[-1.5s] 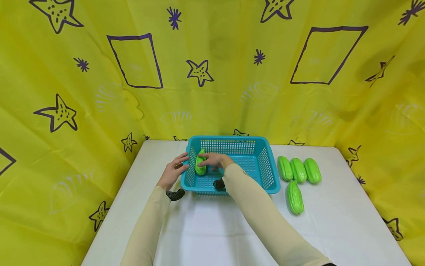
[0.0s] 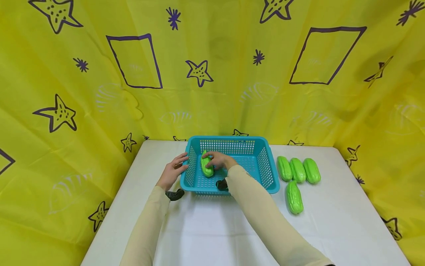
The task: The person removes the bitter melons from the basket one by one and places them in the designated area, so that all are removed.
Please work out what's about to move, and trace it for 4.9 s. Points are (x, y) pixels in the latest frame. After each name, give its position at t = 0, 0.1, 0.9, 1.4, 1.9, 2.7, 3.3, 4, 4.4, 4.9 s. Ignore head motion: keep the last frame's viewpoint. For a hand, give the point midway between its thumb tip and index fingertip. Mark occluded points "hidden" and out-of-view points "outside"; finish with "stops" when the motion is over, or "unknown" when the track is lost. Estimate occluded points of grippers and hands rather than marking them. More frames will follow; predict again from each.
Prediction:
green bitter melon: (207, 165) (207, 165) (208, 167) (209, 165) (209, 154) (221, 143) (242, 153) (270, 167) (286, 169) (306, 181)
right hand: (207, 163) (207, 163) (206, 165) (206, 161) (207, 152) (221, 138) (242, 148) (271, 161) (291, 162) (309, 175)

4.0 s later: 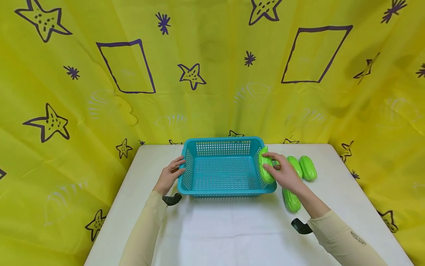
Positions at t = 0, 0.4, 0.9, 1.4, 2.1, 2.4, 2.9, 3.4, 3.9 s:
green bitter melon: (266, 166) (282, 168) (302, 178) (311, 190) (310, 198) (309, 197) (307, 197) (307, 196) hidden
right hand: (267, 160) (286, 160) (305, 172) (312, 184) (309, 193) (307, 192) stops

